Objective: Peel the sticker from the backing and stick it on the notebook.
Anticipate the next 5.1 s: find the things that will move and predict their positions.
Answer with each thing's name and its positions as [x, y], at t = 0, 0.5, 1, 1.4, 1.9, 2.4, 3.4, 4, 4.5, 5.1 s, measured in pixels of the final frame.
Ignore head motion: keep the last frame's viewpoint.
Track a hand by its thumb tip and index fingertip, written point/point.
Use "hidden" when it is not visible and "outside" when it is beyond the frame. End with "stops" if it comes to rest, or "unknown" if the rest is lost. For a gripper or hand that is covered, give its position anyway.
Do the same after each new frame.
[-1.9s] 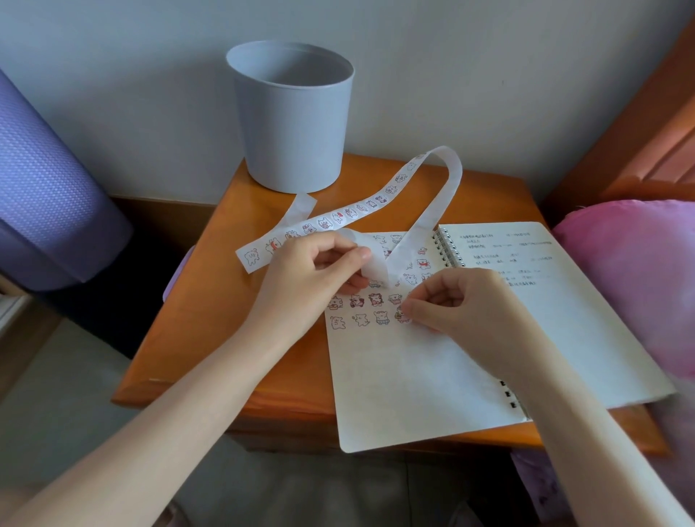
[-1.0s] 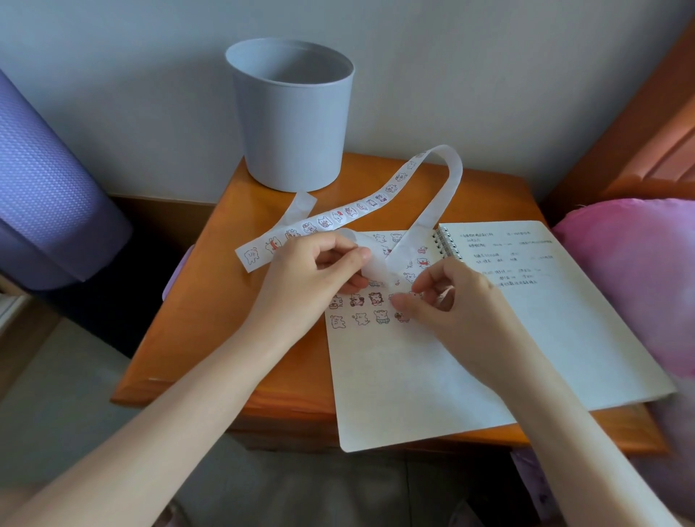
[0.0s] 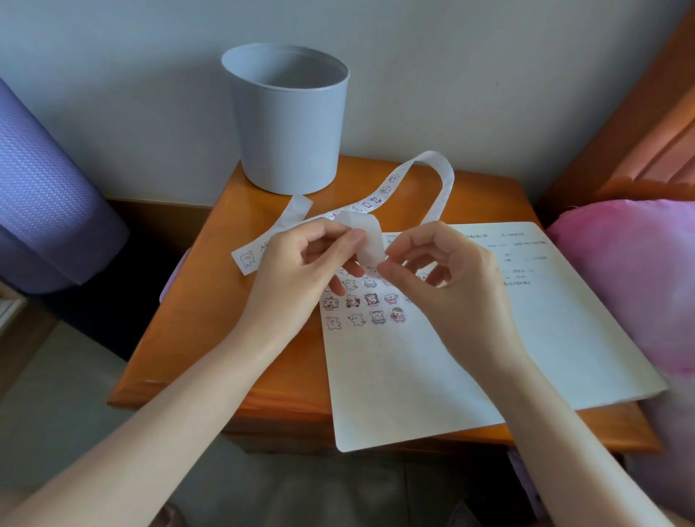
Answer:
long white sticker backing strip: [369, 241] [375, 238] [378, 241] [380, 254] [398, 260] [397, 261] [397, 261] [398, 260] [398, 259] [387, 240]
small pale cartoon sticker: hidden [382, 264] [384, 269] [395, 272] [421, 310] stops
left hand: [359, 231]/[370, 236] [376, 242]/[384, 251] [380, 246]/[389, 256] [369, 245]/[375, 257] [367, 250]/[373, 261] [367, 251]/[375, 262] [368, 251]/[376, 265] [368, 251]/[373, 265] [365, 246]/[374, 258] [372, 237]/[387, 248]
right hand: [376, 264]/[385, 252] [389, 257]/[387, 248] [385, 263]/[389, 258] [397, 264]/[400, 265] [412, 298]/[420, 300] [411, 298]/[418, 302] [408, 305]/[415, 304] [410, 294]/[425, 284] [417, 295]/[422, 286] [394, 262]/[410, 246]

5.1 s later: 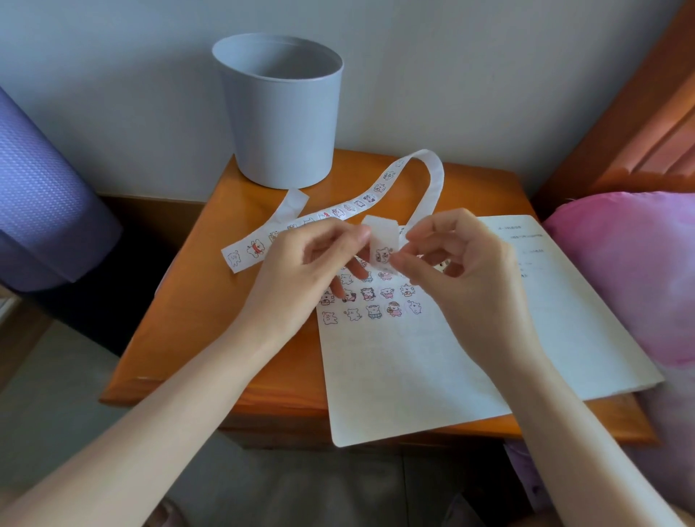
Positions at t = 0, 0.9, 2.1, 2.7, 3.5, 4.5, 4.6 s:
long white sticker backing strip: [382, 234] [379, 235] [395, 252] stops
small round cartoon sticker: [384, 256] [386, 261] [437, 299] [432, 304] stops
left hand: [367, 230]/[382, 241] [384, 254]/[391, 251] [366, 248]/[377, 259] [368, 249]/[377, 263] [367, 249]/[375, 264] [366, 250]/[374, 265] [364, 245]/[373, 257]
right hand: [389, 256]/[405, 239] [390, 255]/[389, 246] [432, 285]/[439, 290] [427, 290]/[434, 296] [426, 293]/[437, 289] [433, 298]/[448, 282] [432, 279]/[444, 275]

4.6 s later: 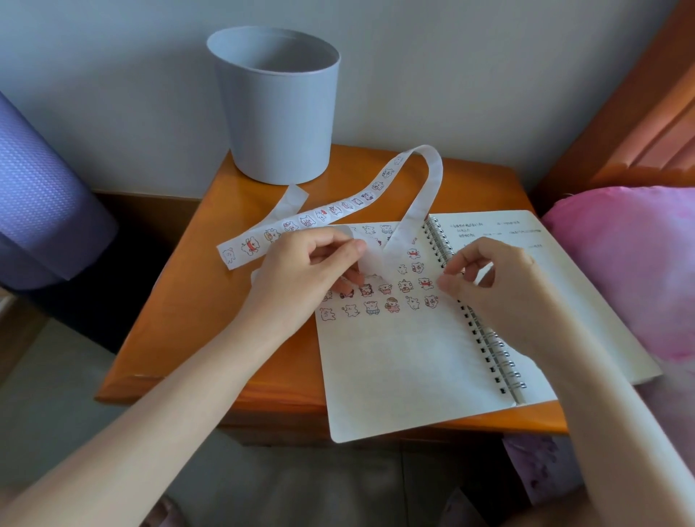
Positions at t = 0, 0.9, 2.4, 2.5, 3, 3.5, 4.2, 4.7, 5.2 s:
long white sticker backing strip: [393, 248] [371, 225] [388, 253] [387, 254] [389, 255] [388, 256] [390, 253] [368, 243] [373, 225]
small cartoon animal sticker: hidden [376, 250] [332, 331] stops
left hand: [362, 241]/[371, 253] [374, 239]/[377, 239] [353, 237]/[361, 250] [353, 237]/[361, 250] [354, 236]/[362, 250] [354, 237]/[362, 252] [354, 237]/[362, 252] [352, 227]/[363, 238] [363, 232]/[372, 243]
right hand: [430, 275]/[443, 270] [379, 247]/[379, 235] [336, 321]/[333, 324] [335, 322]/[332, 325] [332, 325]/[331, 329] [329, 329]/[337, 321] [330, 314]/[345, 307] [381, 259]/[392, 254] [376, 246]/[389, 236]

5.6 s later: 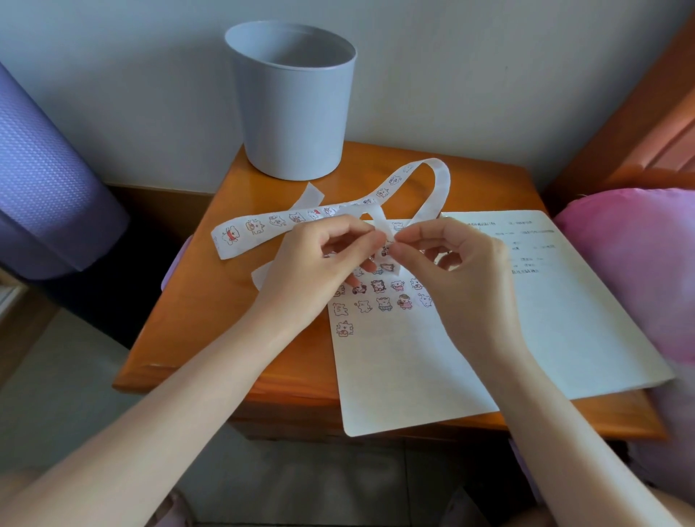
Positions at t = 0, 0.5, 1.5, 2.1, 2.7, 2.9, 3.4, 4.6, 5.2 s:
long white sticker backing strip: [382, 224] [384, 225] [400, 251] [400, 251] [401, 250] [400, 250] [401, 249] [386, 222] [385, 223]
small dark red cartoon sticker: [387, 250] [387, 252] [370, 322] stops
left hand: [383, 234]/[391, 239] [383, 234]/[391, 242] [368, 231]/[377, 246] [368, 231]/[378, 246] [369, 231]/[378, 250] [369, 231]/[379, 249] [370, 229]/[379, 247] [384, 236]/[388, 235] [389, 240]/[397, 239]
right hand: [389, 245]/[394, 235] [389, 245]/[392, 236] [368, 309]/[370, 315] [364, 313]/[368, 317] [363, 316]/[380, 300] [368, 304]/[378, 300] [359, 312]/[384, 302] [394, 245]/[396, 234] [392, 248]/[396, 241]

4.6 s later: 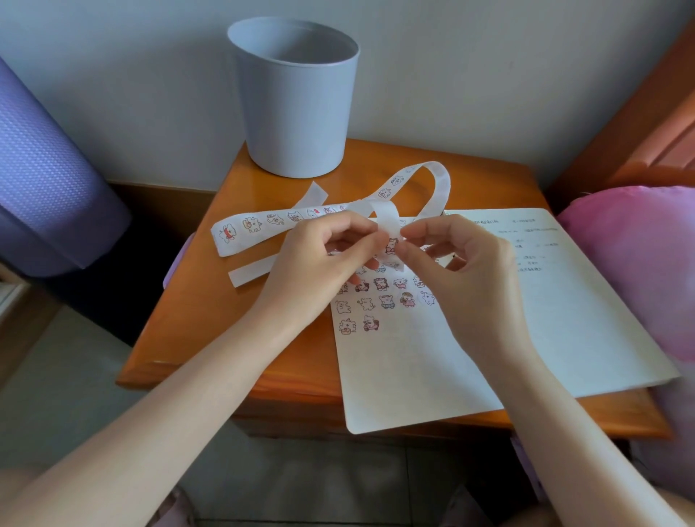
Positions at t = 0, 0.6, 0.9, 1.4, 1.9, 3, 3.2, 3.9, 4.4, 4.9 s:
long white sticker backing strip: [389, 219] [388, 220] [390, 227] [387, 239] [391, 242] [390, 244] [391, 244] [392, 244] [392, 244] [394, 226]
small square cartoon sticker: [392, 247] [392, 251] [390, 254] [393, 271] [394, 318] stops
left hand: [388, 234]/[391, 233] [392, 237]/[401, 237] [386, 232]/[396, 242] [378, 229]/[386, 244] [379, 234]/[387, 249] [379, 235]/[387, 249] [379, 235]/[387, 250] [381, 235]/[390, 248] [379, 233]/[388, 247] [382, 210]/[391, 242]
right hand: [397, 243]/[399, 231] [395, 246]/[399, 238] [393, 251]/[397, 247] [396, 271]/[399, 273] [390, 307]/[396, 312] [388, 309]/[395, 315] [387, 310]/[397, 316] [383, 300]/[413, 292] [395, 306]/[411, 289] [399, 252]/[412, 237]

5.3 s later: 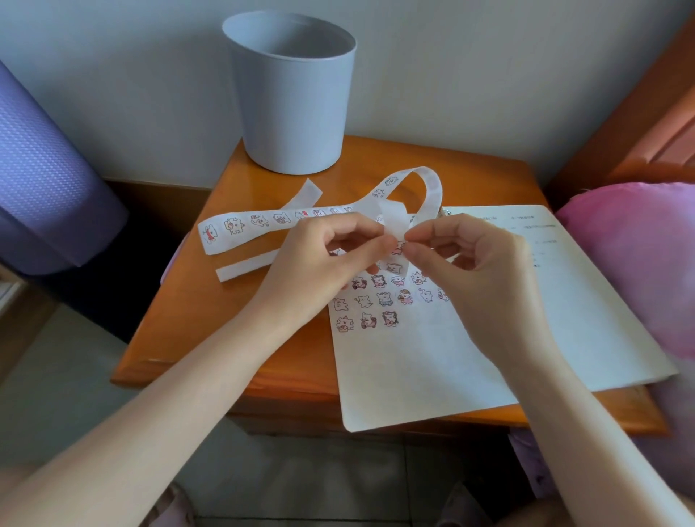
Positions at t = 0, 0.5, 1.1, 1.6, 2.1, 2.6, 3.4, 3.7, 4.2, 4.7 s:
long white sticker backing strip: [393, 219] [396, 219] [390, 231] [391, 237] [391, 238] [391, 239] [390, 237] [391, 231] [397, 218] [402, 223]
small pink cartoon sticker: [399, 248] [398, 252] [410, 272] [412, 315] stops
small cartoon sticker: hidden hidden hidden hidden hidden hidden hidden [393, 265] [402, 252] [404, 259]
left hand: [398, 237]/[401, 238] [397, 234]/[402, 240] [379, 226]/[387, 246] [379, 231]/[389, 249] [380, 233]/[387, 251] [380, 235]/[388, 253] [380, 232]/[388, 249] [378, 220]/[388, 237] [399, 238]/[404, 241] [399, 241]/[404, 250]
right hand: [403, 244]/[404, 232] [405, 244]/[404, 235] [409, 266]/[412, 267] [405, 302]/[411, 306] [404, 302]/[410, 307] [403, 305]/[419, 288] [401, 307]/[419, 290] [398, 262]/[416, 249] [406, 248]/[407, 238] [407, 256]/[407, 251]

